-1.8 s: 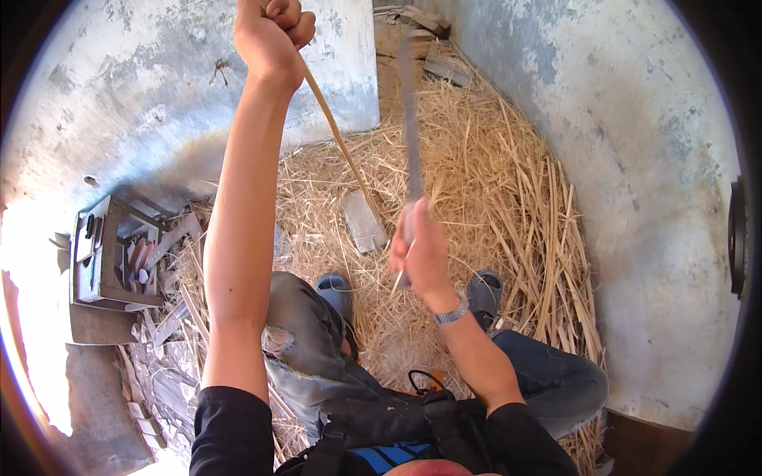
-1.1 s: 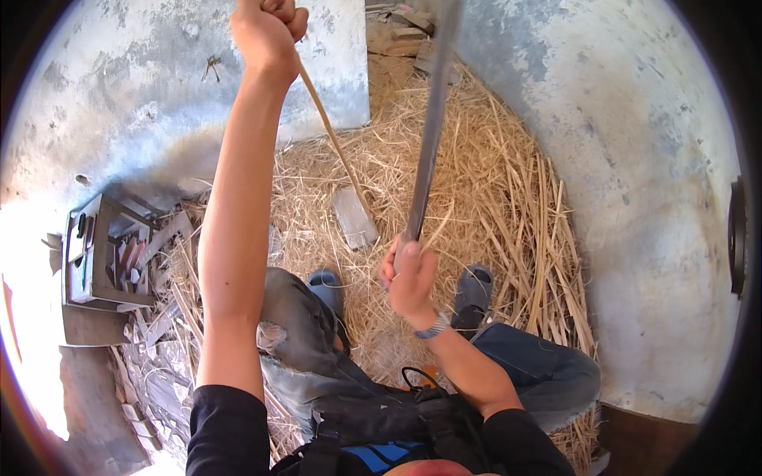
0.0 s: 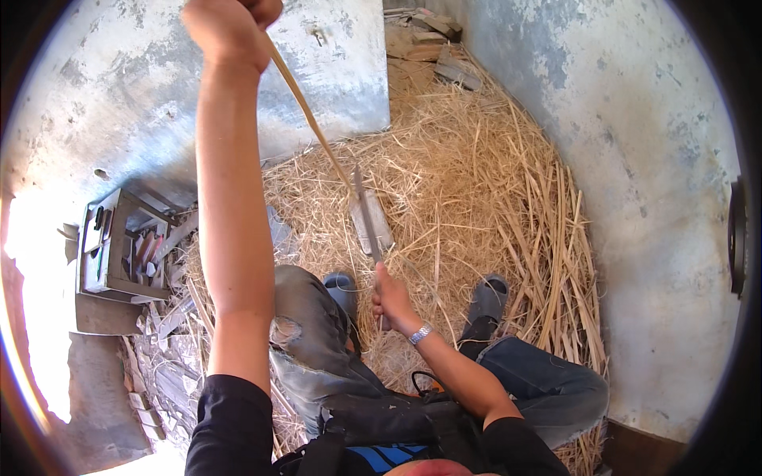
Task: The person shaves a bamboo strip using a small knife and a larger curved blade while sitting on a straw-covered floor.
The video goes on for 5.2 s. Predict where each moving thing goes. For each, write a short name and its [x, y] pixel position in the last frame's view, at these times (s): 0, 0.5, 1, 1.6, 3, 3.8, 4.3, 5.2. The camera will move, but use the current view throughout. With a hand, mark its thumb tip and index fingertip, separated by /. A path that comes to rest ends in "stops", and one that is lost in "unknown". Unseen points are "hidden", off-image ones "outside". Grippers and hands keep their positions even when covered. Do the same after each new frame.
long bamboo strip: [300, 100] [315, 115] [314, 120] [295, 122] [296, 123] [290, 123] [285, 125] [279, 130]
large curved blade: [371, 236] [383, 204] [392, 230] [398, 224] [431, 186] [384, 269] [387, 274] [405, 228]
short thin bamboo sliver: [386, 303] [394, 299] [408, 311] [400, 300] [427, 264] [389, 332] [397, 314] [410, 278]
left hand: outside outside/[256, 28] [224, 2]/[250, 32] [196, 22]/[225, 43] [194, 21]/[223, 42] [187, 25]/[215, 46] [183, 29]/[211, 49] [171, 41]/[203, 58]
right hand: [380, 267]/[380, 293] [396, 246]/[392, 276] [406, 252]/[402, 277] [403, 251]/[399, 278] [395, 264]/[394, 277] [383, 290]/[381, 310] [389, 296]/[390, 314] [394, 278]/[393, 297]

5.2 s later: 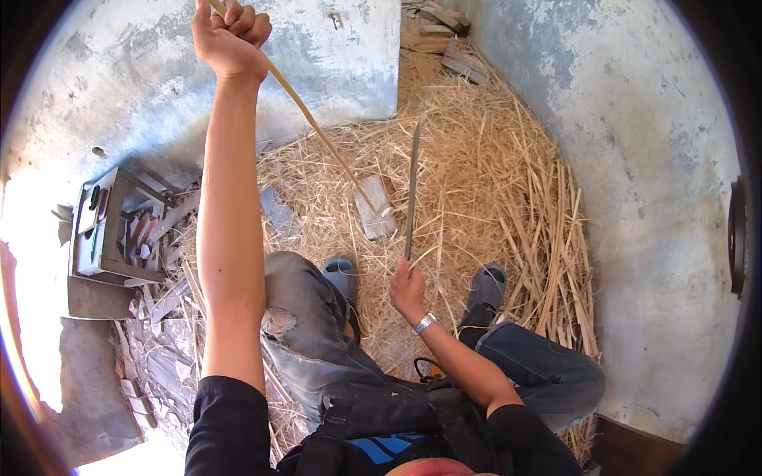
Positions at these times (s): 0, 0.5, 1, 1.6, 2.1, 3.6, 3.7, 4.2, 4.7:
long bamboo strip: [300, 105] [310, 99] [345, 105] [343, 107] [330, 112] [301, 86] [301, 89] [299, 116] [319, 98]
large curved blade: [411, 214] [373, 220] [393, 180] [464, 138] [426, 168] [541, 154] [542, 153] [532, 134] [574, 164]
short thin bamboo sliver: [414, 264] [383, 278] [398, 270] [460, 222] [417, 283] [501, 199] [504, 201] [527, 183] [490, 189]
left hand: [197, 6]/[227, 26] outside/[250, 18] [291, 7]/[315, 40] [281, 14]/[308, 47] [260, 24]/[291, 52] [142, 41]/[181, 65] [147, 36]/[182, 64] [103, 85]/[124, 101] [95, 114]/[121, 124]
right hand: [399, 263]/[396, 283] [374, 266]/[369, 286] [414, 224]/[393, 252] [457, 201]/[433, 233] [425, 231]/[409, 256] [487, 173]/[497, 187] [487, 176]/[498, 189] [499, 193]/[503, 197] [515, 156]/[520, 162]

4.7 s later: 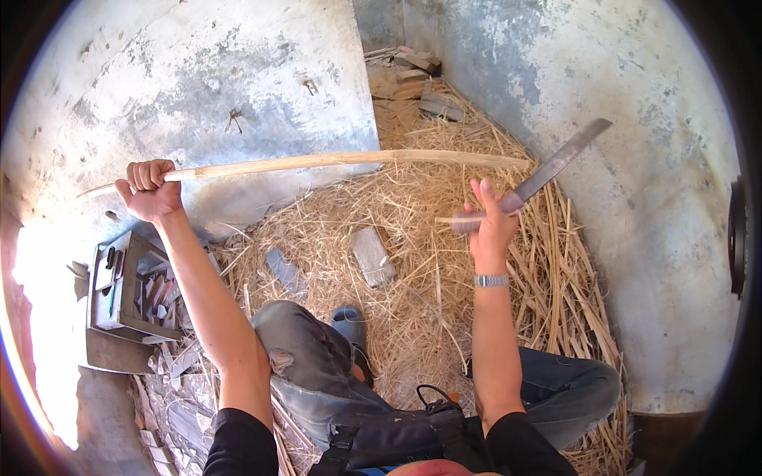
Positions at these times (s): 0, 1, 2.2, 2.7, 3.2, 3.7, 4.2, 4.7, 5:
long bamboo strip: [304, 161] [439, 133] [290, 116] [342, 112] [367, 132] [373, 117] [377, 113] [378, 115] [361, 102]
large curved blade: [542, 176] [542, 91] [438, 179] [455, 189] [448, 204] [460, 181] [572, 147] [547, 179] [514, 166]
short thin bamboo sliver: [467, 219] [470, 118] [452, 246] [467, 246] [462, 286] [474, 316] [518, 326] [504, 325] [497, 325]
left hand: [113, 180]/[137, 190] [413, 123]/[402, 99] [253, 61]/[262, 37] [321, 33]/[329, 39] [314, 51]/[355, 67] outside/[328, 1] outside/[339, 8] outside/[333, 10] outside/[321, 8]
right hand: [482, 183]/[492, 188] [491, 71]/[488, 73] [414, 240]/[423, 241] [430, 251]/[438, 257] [434, 261]/[438, 281] [489, 219]/[449, 264] [570, 221]/[517, 261] [532, 252]/[487, 286] [523, 222]/[491, 262]

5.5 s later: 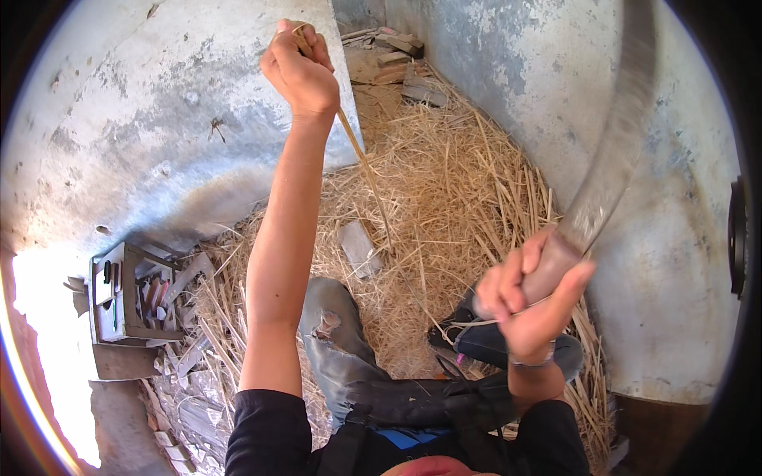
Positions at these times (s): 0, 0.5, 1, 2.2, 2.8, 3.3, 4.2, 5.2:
long bamboo strip: [355, 143] [368, 150] [379, 150] [339, 137] [352, 141] [355, 142] [364, 151] [346, 146]
large curved blade: [605, 178] [566, 188] [517, 213] [489, 163] [425, 237] [411, 260] [425, 256] hidden
short thin bamboo sliver: [482, 322] hidden hidden [455, 264] [436, 299] [427, 318] [434, 324] hidden
left hand: [282, 22]/[312, 44] [302, 26]/[330, 55] [318, 28]/[346, 50] [267, 30]/[287, 52] [293, 15]/[312, 42] outside/[343, 27] [350, 26]/[340, 47] [298, 40]/[292, 56]
right hand: [557, 256]/[509, 277] [502, 254]/[461, 280] [485, 279]/[457, 301] [472, 220]/[454, 238] [427, 272]/[428, 291] [414, 298]/[418, 312] [435, 288]/[425, 310] [432, 271]/[428, 295]

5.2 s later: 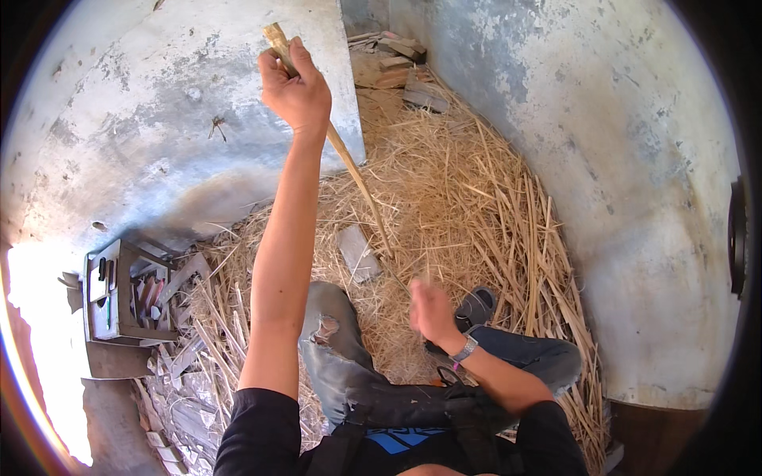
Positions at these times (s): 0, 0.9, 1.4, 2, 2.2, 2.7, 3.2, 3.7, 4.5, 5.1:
long bamboo strip: [343, 152] [332, 161] [333, 165] [340, 158] [348, 162] [363, 166] [372, 161] [358, 154] [357, 153] [343, 153]
large curved blade: hidden [420, 224] [411, 277] [410, 282] [467, 186] [531, 183] [508, 217] [533, 192] [427, 315] [428, 318]
short thin bamboo sliver: hidden [434, 266] [421, 321] [422, 324] [448, 302] [466, 341] [446, 341] [466, 334] [437, 350] [429, 358]
left hand: [297, 42]/[290, 58] [282, 43]/[276, 62] [280, 46]/[273, 63] [296, 44]/[290, 62] [310, 44]/[304, 63] [340, 41]/[330, 52] [358, 37]/[348, 48] [333, 37]/[325, 51] [327, 35]/[323, 64] [300, 40]/[297, 68]
right hand: [429, 279]/[424, 302] [423, 264]/[420, 286] [416, 294]/[416, 315] [420, 292]/[416, 313] [475, 224]/[450, 256] [510, 248]/[468, 282] [484, 284]/[450, 300] [514, 253]/[479, 275] [432, 301]/[426, 327] [427, 315]/[423, 336]

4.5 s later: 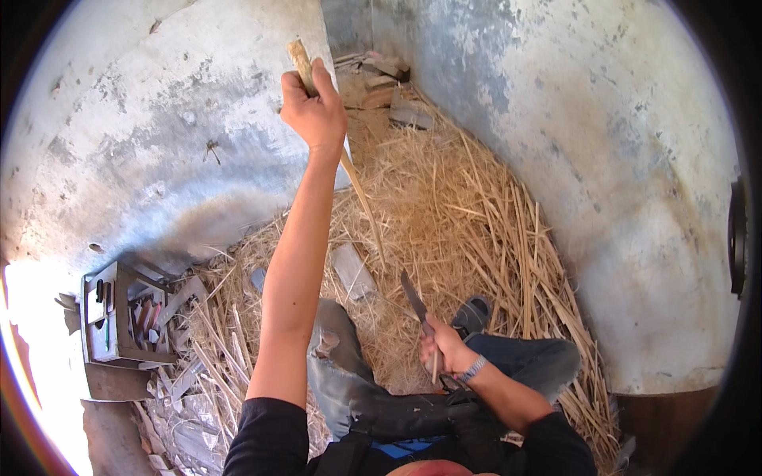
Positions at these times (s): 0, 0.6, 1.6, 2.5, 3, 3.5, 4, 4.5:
long bamboo strip: [350, 170] [336, 170] [350, 178] [344, 225] [349, 169] [366, 169] [350, 158] [358, 204]
large curved blade: [423, 315] [424, 323] [534, 325] [527, 364] [527, 364] [527, 364] [527, 364] hidden
small knife with pink handle: hidden hidden hidden hidden hidden hidden [538, 334] [555, 259]
left hand: [320, 59]/[316, 87] [295, 64]/[292, 91] [309, 58]/[304, 89] [283, 122]/[287, 129] [367, 207]/[360, 204] [379, 205]/[373, 203] [354, 168]/[359, 156] [351, 215]/[362, 220]
right hand: [427, 310]/[423, 335] [424, 325]/[421, 345] [508, 370]/[506, 374] [474, 355]/[478, 354] [476, 357]/[480, 358] [490, 351]/[490, 353] [538, 328]/[536, 327] [554, 248]/[541, 257]

